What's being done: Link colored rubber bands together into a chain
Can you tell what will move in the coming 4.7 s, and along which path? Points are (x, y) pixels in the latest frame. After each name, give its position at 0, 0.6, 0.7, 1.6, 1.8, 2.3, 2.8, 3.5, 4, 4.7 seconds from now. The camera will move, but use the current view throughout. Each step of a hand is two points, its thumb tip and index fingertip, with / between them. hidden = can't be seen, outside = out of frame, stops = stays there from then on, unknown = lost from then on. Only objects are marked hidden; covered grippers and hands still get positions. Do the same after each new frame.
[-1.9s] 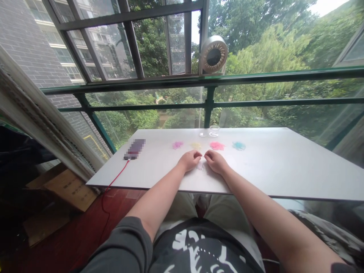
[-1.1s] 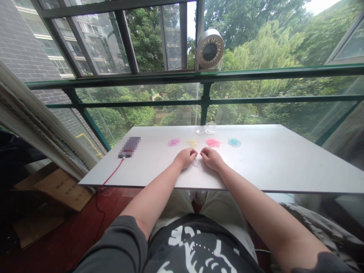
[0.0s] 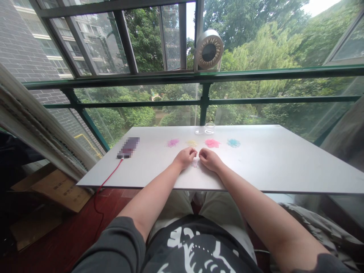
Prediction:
left hand: (195, 154)/(197, 155) (196, 155)/(196, 158) (196, 155)/(196, 159) (195, 153)/(195, 157) (195, 154)/(196, 157) (196, 155)/(196, 158) (196, 154)/(196, 156) (195, 154)/(195, 155) (192, 151)/(192, 153) (190, 149)/(190, 150)

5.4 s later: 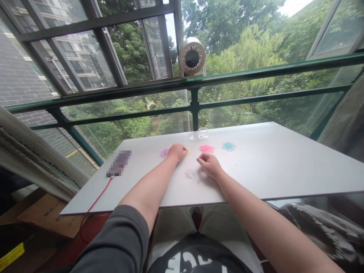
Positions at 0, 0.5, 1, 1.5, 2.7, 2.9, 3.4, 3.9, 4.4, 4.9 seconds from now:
pale rubber band chain: (190, 174) (190, 174) (191, 174) (191, 174) (195, 168) (193, 169) stops
left hand: (186, 152)/(187, 152) (182, 152)/(185, 149) (187, 174)/(189, 169) (186, 171)/(188, 170) (194, 165)/(194, 165) (193, 165)/(194, 165) (190, 164)/(192, 163) (193, 167)/(193, 167) stops
right hand: (198, 160)/(200, 163) (201, 161)/(198, 162) (196, 171)/(194, 171) (197, 167)/(196, 168) (196, 163)/(196, 166) (195, 166)/(195, 166) (198, 166)/(196, 167) (196, 166)/(195, 168) (198, 165)/(197, 168) (196, 167)/(194, 167)

